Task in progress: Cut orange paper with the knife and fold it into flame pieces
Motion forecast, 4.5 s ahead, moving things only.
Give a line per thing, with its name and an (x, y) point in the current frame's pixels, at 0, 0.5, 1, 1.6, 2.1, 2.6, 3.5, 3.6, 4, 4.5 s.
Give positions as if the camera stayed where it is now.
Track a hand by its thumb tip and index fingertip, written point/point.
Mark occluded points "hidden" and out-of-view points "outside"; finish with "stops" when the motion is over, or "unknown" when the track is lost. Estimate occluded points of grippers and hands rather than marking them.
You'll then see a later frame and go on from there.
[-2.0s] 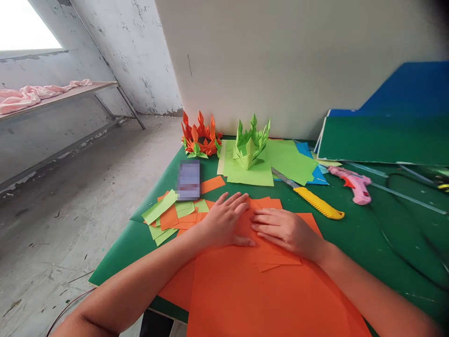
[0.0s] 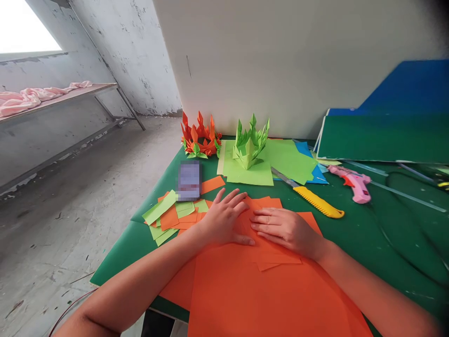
left hand: (257, 249)/(250, 210) (257, 248)/(251, 210) (258, 248)/(254, 199) (258, 232)/(254, 200) (258, 231)/(255, 200) (257, 224)/(254, 199) (258, 230)/(253, 199) (259, 231)/(254, 199) (258, 229)/(253, 199) (258, 226)/(254, 200)
right hand: (263, 231)/(250, 227) (263, 233)/(249, 227) (262, 233)/(249, 228) (264, 217)/(253, 214) (258, 222)/(250, 201) (258, 225)/(251, 202) (259, 224)/(251, 201) (259, 224)/(251, 201) (260, 225)/(250, 201) (266, 224)/(261, 213)

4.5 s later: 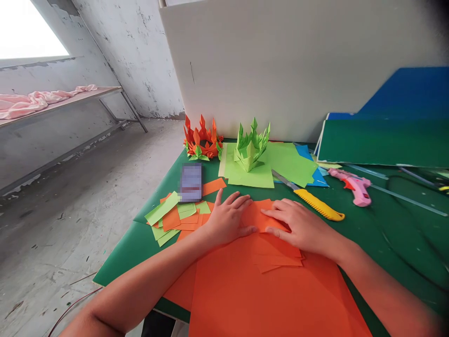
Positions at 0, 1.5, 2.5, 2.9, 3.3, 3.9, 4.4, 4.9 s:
orange paper folded into a triangle: (255, 216) (254, 217) (258, 217) (258, 215) (258, 212) (261, 204) (277, 199) (258, 216)
left hand: (259, 228)/(255, 202) (258, 229)/(254, 203) (256, 231)/(256, 213) (255, 229)/(257, 219) (253, 212)/(256, 213) (242, 197)/(234, 201) (246, 206)/(241, 207) (253, 217)/(258, 220)
right hand: (267, 226)/(262, 215) (270, 216)/(258, 215) (278, 212)/(269, 214) (263, 215)/(259, 206) (263, 214)/(263, 220) (290, 191)/(287, 191) (288, 192)/(289, 181) (275, 222)/(256, 223)

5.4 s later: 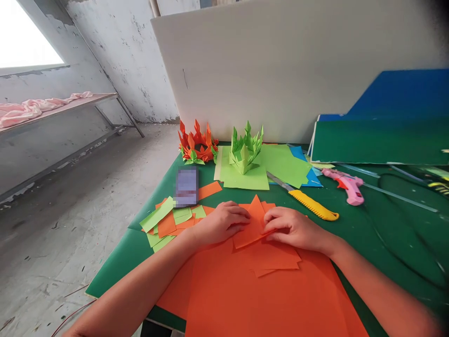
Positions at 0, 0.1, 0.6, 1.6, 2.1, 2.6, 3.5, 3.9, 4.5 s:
left hand: (247, 226)/(254, 227) (247, 223)/(254, 225) (232, 221)/(252, 227) (243, 226)/(253, 226) (243, 223)/(252, 227) (241, 219)/(255, 226) (238, 218)/(256, 227) stops
right hand: (266, 235)/(263, 239) (266, 229)/(266, 237) (261, 224)/(264, 228) (258, 220)/(263, 222) (272, 227)/(259, 228) (273, 229)/(255, 229) (277, 229)/(261, 232) stops

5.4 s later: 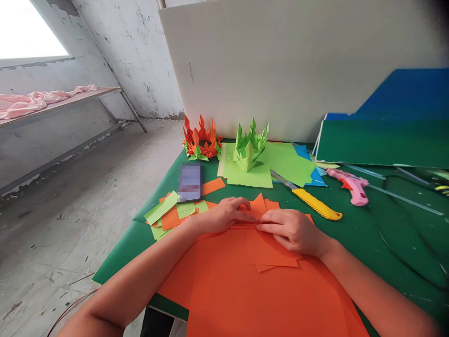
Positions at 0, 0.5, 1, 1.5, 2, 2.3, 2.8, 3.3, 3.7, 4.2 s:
left hand: (239, 215)/(257, 225) (243, 218)/(251, 227) (236, 217)/(245, 227) (246, 215)/(254, 221) stops
right hand: (271, 227)/(257, 230) (262, 229)/(247, 230) (251, 237)/(230, 231) (257, 233)/(246, 226) (253, 229)/(245, 223) (253, 228)/(245, 220) (252, 229)/(245, 222) (250, 236)/(243, 230) stops

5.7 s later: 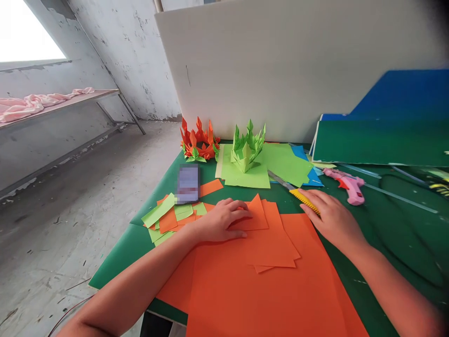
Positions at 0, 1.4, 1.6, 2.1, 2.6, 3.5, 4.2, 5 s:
yellow utility knife: (303, 198) (292, 217) (293, 218) (295, 221) (294, 225) (287, 230) (283, 228) (272, 237)
left hand: (248, 236)/(253, 218) (244, 219)/(256, 221) stops
right hand: (305, 203)/(299, 188) (291, 221)/(272, 214) (287, 221)/(270, 215) (291, 221)/(273, 219) (295, 225)/(276, 222) (285, 230)/(265, 227) (279, 232)/(259, 229) (272, 236)/(252, 233)

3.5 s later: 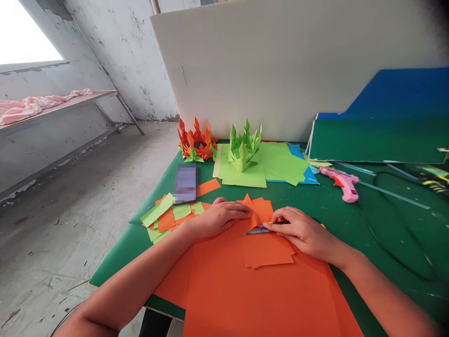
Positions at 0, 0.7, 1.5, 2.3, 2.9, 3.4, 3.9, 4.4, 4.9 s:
yellow utility knife: (279, 227) (276, 228) (265, 233) (292, 200) (303, 206) stops
orange paper folded into a triangle: (248, 214) (248, 214) (248, 214) (249, 214) (249, 215) (265, 206) (277, 180) stops
orange paper strip: hidden hidden hidden hidden hidden (230, 212) (222, 199) (213, 199) (213, 199)
small orange paper sheet: (267, 246) (267, 246) (267, 246) (267, 246) (267, 246) (267, 246) (267, 246) (258, 232) (260, 231)
left hand: (239, 217)/(254, 222) (238, 217)/(254, 221) (239, 217)/(255, 222) (247, 240)/(255, 216) (244, 235)/(257, 216) (231, 216)/(245, 206) (220, 206)/(228, 198) (246, 238)/(254, 221) (254, 249)/(256, 222)
right hand: (281, 228)/(261, 225) (275, 230)/(255, 227) (268, 234)/(249, 232) (296, 204)/(286, 192) (262, 211)/(240, 199) (274, 197)/(269, 199) (288, 187)/(282, 177) (266, 217)/(266, 203) (272, 213)/(262, 201)

